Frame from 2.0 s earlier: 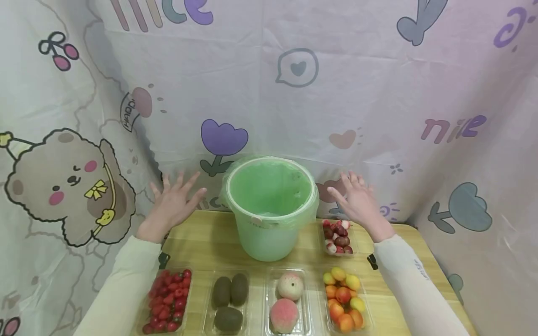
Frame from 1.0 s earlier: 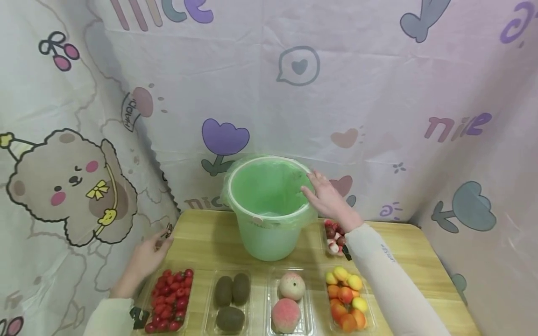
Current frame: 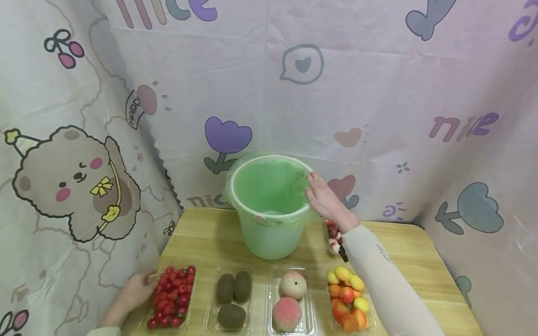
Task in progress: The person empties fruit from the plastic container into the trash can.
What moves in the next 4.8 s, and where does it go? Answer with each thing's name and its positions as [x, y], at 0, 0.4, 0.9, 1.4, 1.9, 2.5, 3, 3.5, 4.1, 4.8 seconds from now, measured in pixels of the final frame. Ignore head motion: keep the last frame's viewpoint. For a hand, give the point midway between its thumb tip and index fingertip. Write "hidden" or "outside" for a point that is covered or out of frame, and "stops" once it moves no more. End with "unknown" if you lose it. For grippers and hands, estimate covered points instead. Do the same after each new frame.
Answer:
clear plastic tomato container: [171, 299] [172, 299] [172, 298] [176, 291] [177, 261] [188, 216] [200, 187] [210, 174] [229, 163] [242, 158]
bunch of red cherry tomatoes: [172, 297] [172, 297] [173, 296] [177, 290] [178, 260] [187, 216] [200, 188] [210, 175] [230, 163] [244, 159]
left hand: [147, 279] [148, 285] [150, 288] [150, 285] [148, 255] [156, 213] [168, 186] [177, 170] [197, 161] [216, 155]

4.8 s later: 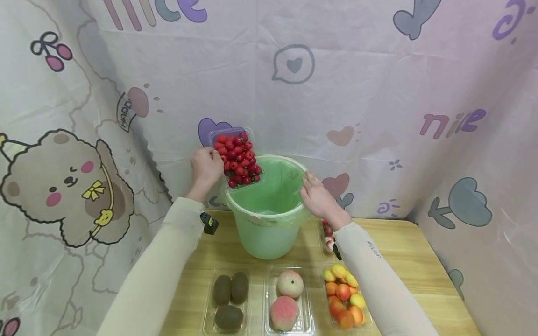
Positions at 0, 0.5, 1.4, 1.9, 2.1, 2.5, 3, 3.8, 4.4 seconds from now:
clear plastic tomato container: [235, 159] [244, 161] [245, 160] [246, 157] [246, 157] [247, 158] [249, 160] [247, 159] [240, 157]
bunch of red cherry tomatoes: [238, 160] [246, 165] [249, 175] [247, 168] [247, 168] [248, 169] [249, 166] [269, 211] [269, 211]
left hand: [209, 156] [221, 153] [223, 151] [221, 148] [221, 149] [223, 150] [224, 148] [223, 146] [213, 144]

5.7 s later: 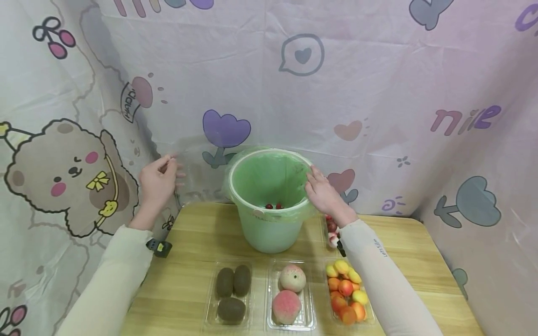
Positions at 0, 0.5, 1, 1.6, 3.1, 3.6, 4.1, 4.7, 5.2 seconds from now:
clear plastic tomato container: [193, 174] [177, 211] [170, 250] [173, 269] [172, 288] stops
left hand: [168, 154] [148, 192] [142, 236] [147, 257] [151, 275] [148, 267] [148, 255] [182, 255] [201, 267]

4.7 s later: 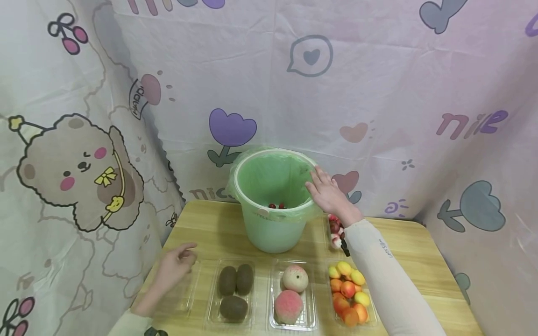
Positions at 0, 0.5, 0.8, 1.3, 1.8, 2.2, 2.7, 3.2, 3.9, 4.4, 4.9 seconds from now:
clear plastic kiwi container: [234, 292] [234, 292] [234, 292] [234, 292] [234, 293] [233, 291] [232, 285] [220, 257] [205, 229] [204, 202] [213, 176]
bunch of three brown kiwis: [235, 290] [235, 290] [235, 290] [235, 290] [236, 290] [234, 289] [233, 281] [220, 253] [205, 225] [203, 201] [214, 176]
left hand: [187, 253] [204, 265] [207, 269] [210, 278] [211, 283] [210, 286] [209, 277] [193, 252] [177, 222] [171, 196] [185, 174]

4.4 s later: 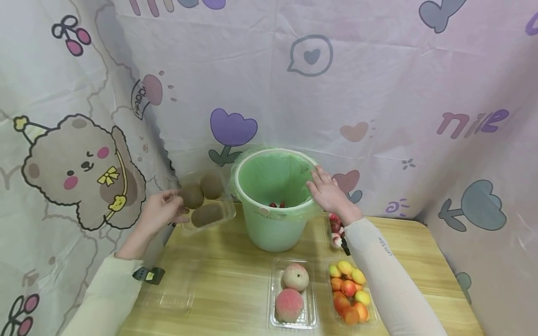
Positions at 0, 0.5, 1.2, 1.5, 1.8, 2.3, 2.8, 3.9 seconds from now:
clear plastic kiwi container: [205, 201] [214, 176] [230, 157] [233, 154] [238, 154] [248, 152] [254, 153] [254, 151]
bunch of three brown kiwis: [204, 200] [215, 176] [230, 159] [234, 156] [239, 155] [250, 155] [254, 155] [263, 165]
left hand: [173, 195] [186, 173] [198, 163] [205, 159] [215, 153] [224, 141] [229, 141] [229, 140]

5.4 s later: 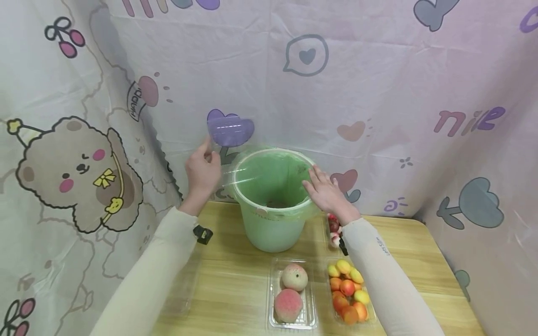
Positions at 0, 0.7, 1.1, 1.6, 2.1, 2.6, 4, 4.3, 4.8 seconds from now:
clear plastic kiwi container: [231, 152] [211, 168] [209, 177] [212, 198] [212, 220] [214, 239] [230, 281] [230, 290] [230, 291]
left hand: [204, 143] [181, 161] [179, 170] [182, 191] [184, 207] [188, 225] [211, 272] [211, 279] [211, 281]

